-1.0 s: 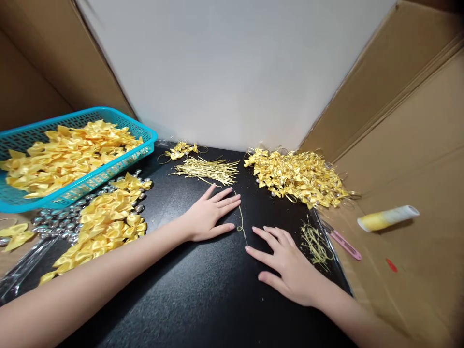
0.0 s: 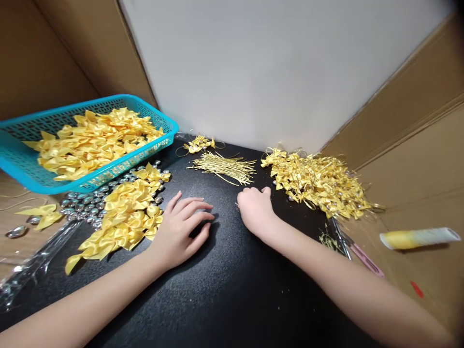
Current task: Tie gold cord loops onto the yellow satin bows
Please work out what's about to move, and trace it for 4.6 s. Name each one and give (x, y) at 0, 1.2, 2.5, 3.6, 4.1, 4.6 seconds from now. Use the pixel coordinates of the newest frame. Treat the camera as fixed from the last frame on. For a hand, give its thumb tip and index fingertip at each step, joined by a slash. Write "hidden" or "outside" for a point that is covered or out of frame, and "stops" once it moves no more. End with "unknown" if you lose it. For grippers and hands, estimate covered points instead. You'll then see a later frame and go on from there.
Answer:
gold cord with needle: (237, 204) (255, 242) (243, 217) (247, 223) (241, 218) (239, 215)
left hand: (207, 224)/(213, 222) (254, 217)/(240, 234) (242, 217)/(244, 233) (239, 223)/(234, 237) (237, 217)/(238, 230) (238, 217)/(236, 230)
right hand: (244, 202)/(240, 206) (256, 212)/(255, 216) (242, 230)/(247, 224) (252, 219)/(253, 222) (249, 222)/(241, 217) (247, 222)/(238, 216)

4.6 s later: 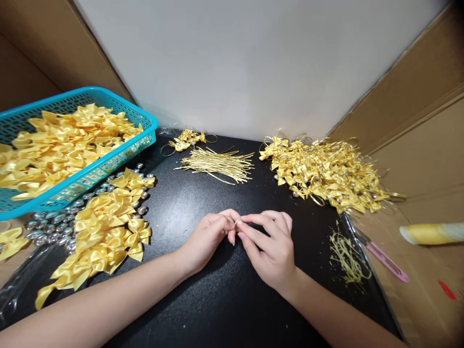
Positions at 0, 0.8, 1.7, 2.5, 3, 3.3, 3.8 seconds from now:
gold cord with needle: (235, 223) (236, 228) (251, 220) (250, 222) (250, 223) (249, 221) (250, 233)
left hand: (234, 226)/(231, 244) (234, 231)/(226, 247) (247, 222)/(251, 228) (245, 224)/(252, 225) (245, 225)/(253, 224) (247, 225)/(249, 229) (251, 235)/(252, 244)
right hand: (245, 231)/(233, 227) (237, 232)/(240, 237) (250, 231)/(250, 212) (250, 231)/(257, 211) (253, 227)/(260, 210) (253, 239)/(253, 218) (253, 231)/(249, 230)

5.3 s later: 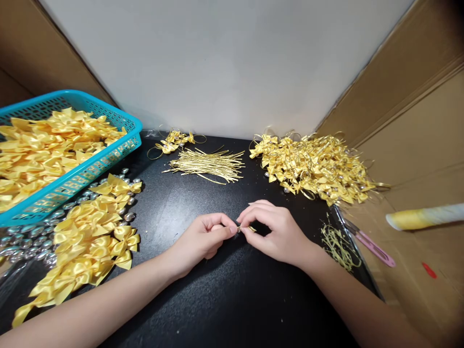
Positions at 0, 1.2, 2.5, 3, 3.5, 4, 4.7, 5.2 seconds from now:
gold cord with needle: (244, 229) (243, 229) (241, 224) (241, 225) (238, 230) (237, 226) (237, 226) (239, 220)
right hand: (245, 229)/(246, 235) (247, 226)/(239, 227) (251, 220)/(250, 228) (251, 220)/(251, 227) (245, 225)/(244, 233) (242, 227)/(243, 233) (246, 224)/(244, 228) (249, 214)/(245, 220)

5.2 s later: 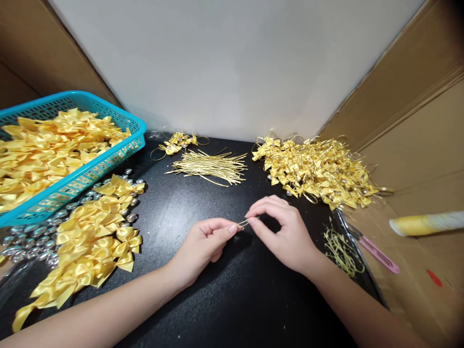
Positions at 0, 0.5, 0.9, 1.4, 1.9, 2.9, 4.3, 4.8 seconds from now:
gold cord with needle: (243, 223) (239, 229) (243, 224) (230, 226) (230, 220) (232, 224) (231, 225) (234, 220)
left hand: (238, 226)/(239, 234) (235, 225)/(227, 246) (234, 225)/(224, 244) (233, 226)/(223, 244) (225, 217)/(214, 233) (223, 224)/(208, 238) (219, 220)/(207, 236) (217, 217)/(204, 234)
right hand: (253, 218)/(249, 223) (243, 230)/(237, 230) (262, 220)/(253, 218) (233, 244)/(228, 236) (236, 232)/(236, 230) (245, 226)/(243, 234) (247, 232)/(244, 234) (256, 221)/(256, 230)

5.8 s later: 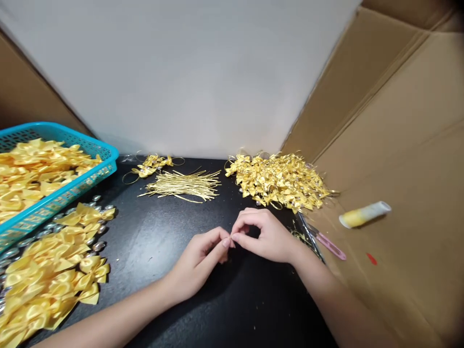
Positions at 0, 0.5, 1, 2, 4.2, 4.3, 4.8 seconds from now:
gold cord with needle: (231, 237) (275, 252) (300, 250) (304, 248) (270, 303) (256, 302) (238, 295)
pink thread snips: (328, 244) (327, 240) (325, 236) (317, 251) (335, 249) stops
left hand: (232, 243)/(234, 254) (274, 259)/(275, 269) (303, 253)/(302, 261) (306, 249)/(306, 258) unknown
right hand: (234, 236)/(235, 244) (325, 245)/(324, 237) (330, 239)/(323, 243) (324, 254)/(315, 254) (259, 270)/(249, 279) (246, 259)/(236, 266) (241, 248)/(245, 267)

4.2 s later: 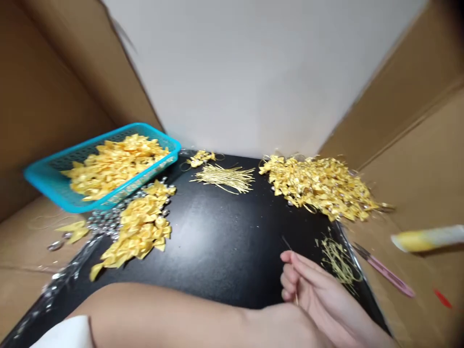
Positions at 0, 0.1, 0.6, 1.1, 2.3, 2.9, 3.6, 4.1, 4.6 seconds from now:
gold cord with needle: (296, 290) (281, 288) (265, 276) (262, 276) (262, 261) (261, 268) (264, 265) (263, 267) (261, 273)
yellow satin bow: hidden hidden hidden hidden (244, 224) (243, 226) (246, 226) (244, 229) (244, 235)
right hand: (287, 259)/(276, 265) (276, 245)/(265, 250) (271, 235)/(272, 254) (263, 246)/(278, 271) (262, 238)/(273, 258) (254, 242)/(266, 260) (263, 239)/(272, 261) (260, 242)/(269, 263) (250, 247)/(263, 264)

